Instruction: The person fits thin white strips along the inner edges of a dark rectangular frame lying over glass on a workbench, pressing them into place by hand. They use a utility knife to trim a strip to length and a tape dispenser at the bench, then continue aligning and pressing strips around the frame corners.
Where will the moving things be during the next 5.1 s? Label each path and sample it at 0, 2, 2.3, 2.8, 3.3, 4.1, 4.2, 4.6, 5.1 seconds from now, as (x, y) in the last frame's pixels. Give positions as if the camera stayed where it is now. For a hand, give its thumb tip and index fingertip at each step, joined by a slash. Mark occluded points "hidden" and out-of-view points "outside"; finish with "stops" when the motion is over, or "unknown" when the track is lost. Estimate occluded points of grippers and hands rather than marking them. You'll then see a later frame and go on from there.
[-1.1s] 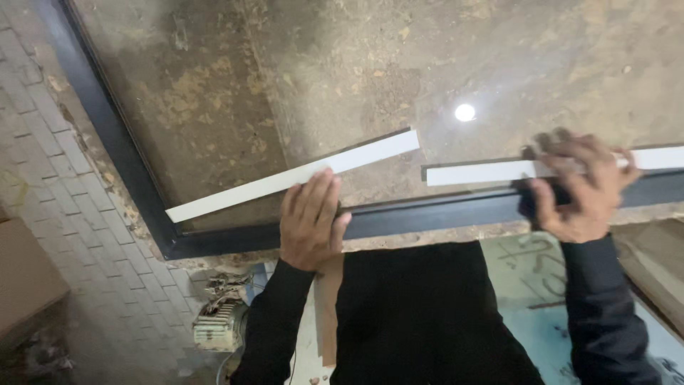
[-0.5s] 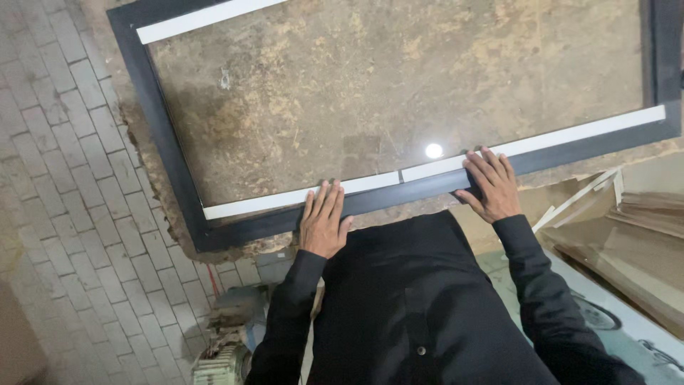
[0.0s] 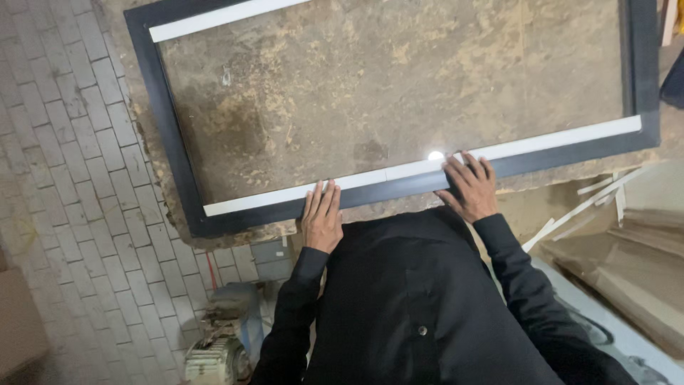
long white strip: (513, 149) (495, 154) (512, 151) (513, 152) (515, 151) (517, 151) (517, 152) stops
left hand: (339, 210)/(337, 185) (347, 209)/(325, 187) (345, 212)/(325, 187) (335, 191)/(326, 181) (328, 203)/(329, 195) (342, 209)/(326, 187) (347, 212)/(329, 186) stops
right hand: (439, 191)/(447, 163) (566, 144)/(600, 121) (575, 144)/(614, 121) (575, 145)/(616, 123) (563, 147)/(605, 118) (416, 201)/(410, 173) (416, 201)/(410, 173) (416, 200)/(411, 173) (414, 201)/(406, 177)

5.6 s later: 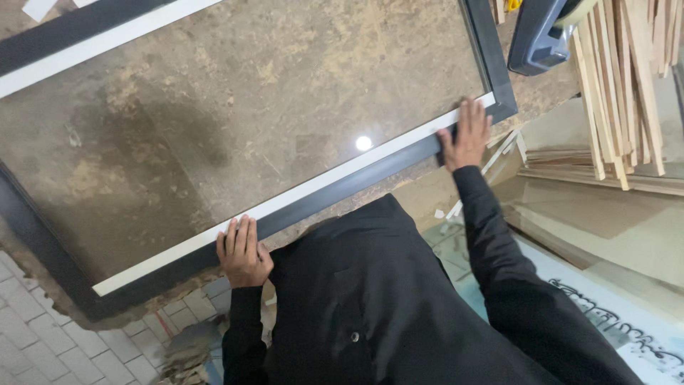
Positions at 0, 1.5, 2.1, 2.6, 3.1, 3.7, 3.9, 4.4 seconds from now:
shorter white strip: (203, 240) (209, 231) (225, 219) stops
left hand: (257, 242)/(252, 218) (138, 266)/(102, 272) (531, 47)/(523, 30) (531, 46)/(520, 51) (523, 71)/(514, 70) (508, 54)/(506, 43) (537, 42)/(528, 3) (523, 66)/(499, 36)
right hand: (434, 129)/(463, 99) (464, 119)/(500, 92) (540, 59)/(596, 25) (515, 69)/(547, 39) (518, 72)/(536, 53) (522, 69)/(542, 43) (519, 66)/(559, 34) (525, 64)/(548, 45)

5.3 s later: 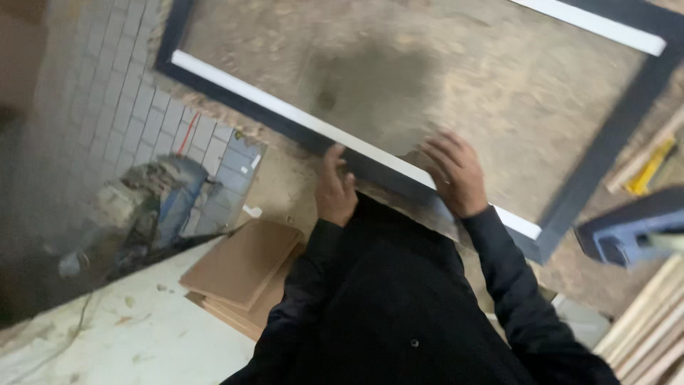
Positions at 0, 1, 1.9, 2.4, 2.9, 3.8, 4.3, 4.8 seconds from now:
left hand: (351, 170)/(338, 145) (338, 132)/(306, 107) (303, 129)/(282, 120) (321, 128)/(274, 130) (333, 132)/(300, 137) (331, 127)/(286, 108) (353, 140)/(335, 78) unknown
right hand: (429, 165)/(426, 148) (366, 146)/(333, 127) (366, 144)/(335, 128) (364, 143)/(340, 126) (364, 143)/(334, 127) (362, 141)/(330, 126) (362, 145)/(344, 125) (364, 146)/(346, 126)

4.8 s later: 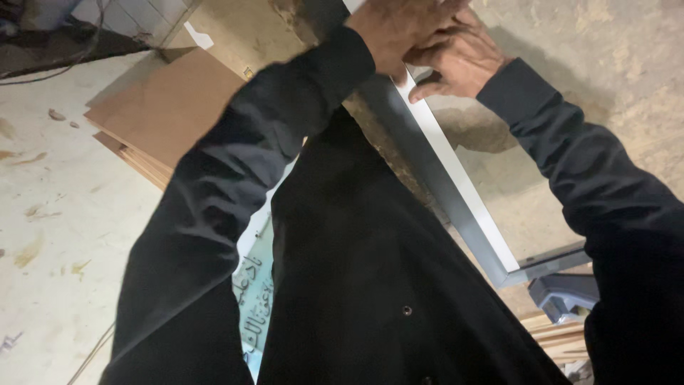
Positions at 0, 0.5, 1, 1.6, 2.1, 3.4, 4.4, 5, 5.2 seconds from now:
right hand: (417, 105)/(409, 59) (418, 102)/(398, 52) (402, 106)/(392, 58) (402, 102)/(371, 55) (399, 98)/(369, 51) (394, 102)/(380, 54) (397, 102)/(370, 51) (391, 92)/(363, 39) (394, 89)/(379, 25)

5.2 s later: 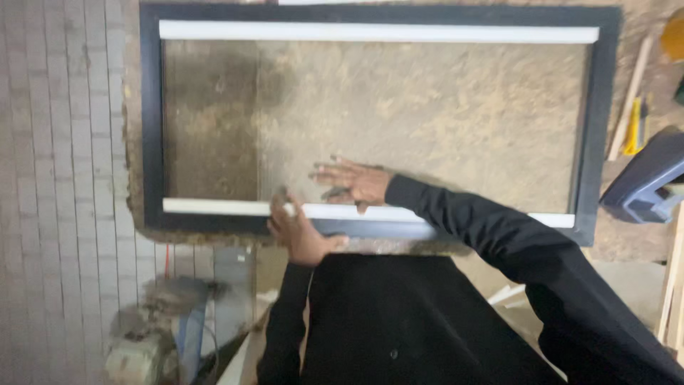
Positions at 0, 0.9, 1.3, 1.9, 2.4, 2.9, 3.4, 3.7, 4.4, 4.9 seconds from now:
flexible white strip: hidden outside outside (560, 132) (558, 134) (553, 143) (553, 138) (558, 139) (543, 129) (539, 139)
left hand: (346, 236)/(286, 193) (352, 333)/(319, 339) (358, 298)/(324, 294) (507, 191)/(501, 163) (549, 176)/(543, 131) (541, 186)/(532, 141) (536, 172)/(533, 134) (541, 180)/(558, 151) (524, 215)/(535, 213) (542, 232)/(540, 226)
right hand: (367, 213)/(327, 200) outside outside (551, 211)/(549, 204) (537, 222)/(545, 211) (529, 241)/(544, 230) (538, 227)/(537, 222) (538, 220)/(535, 219) (541, 221)/(536, 221) (542, 234)/(537, 231)

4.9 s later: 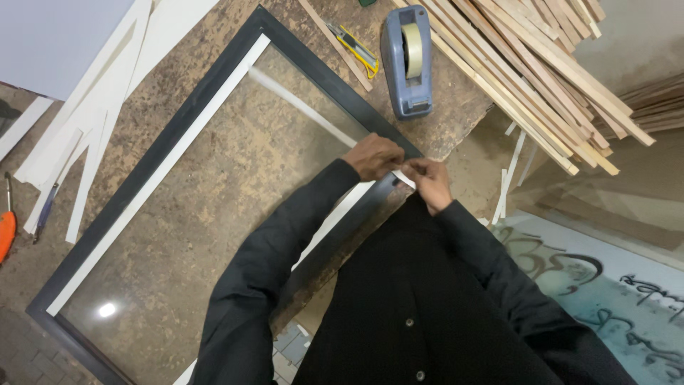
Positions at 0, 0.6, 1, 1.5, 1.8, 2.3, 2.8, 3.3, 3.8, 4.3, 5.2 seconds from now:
flexible white strip: (321, 121) (347, 102) (316, 146) (323, 111) (326, 106) (328, 103) (328, 101) stops
left hand: (400, 167)/(395, 164) (412, 177)/(418, 172) (325, 128)/(292, 122) (328, 107)/(291, 85) (321, 97)/(294, 77) (345, 116)/(309, 87) (346, 109)/(312, 86) (418, 98)/(412, 96) (423, 115)/(411, 111) (403, 115)/(401, 115) (422, 111)/(389, 85)
right hand: (404, 167)/(402, 166) (415, 189)/(410, 175) (412, 169)/(404, 163) (396, 170)/(391, 170) (391, 166)/(387, 168) (403, 175)/(410, 154) (412, 163)/(424, 138) (429, 116)/(435, 88) (426, 115)/(424, 101) stops

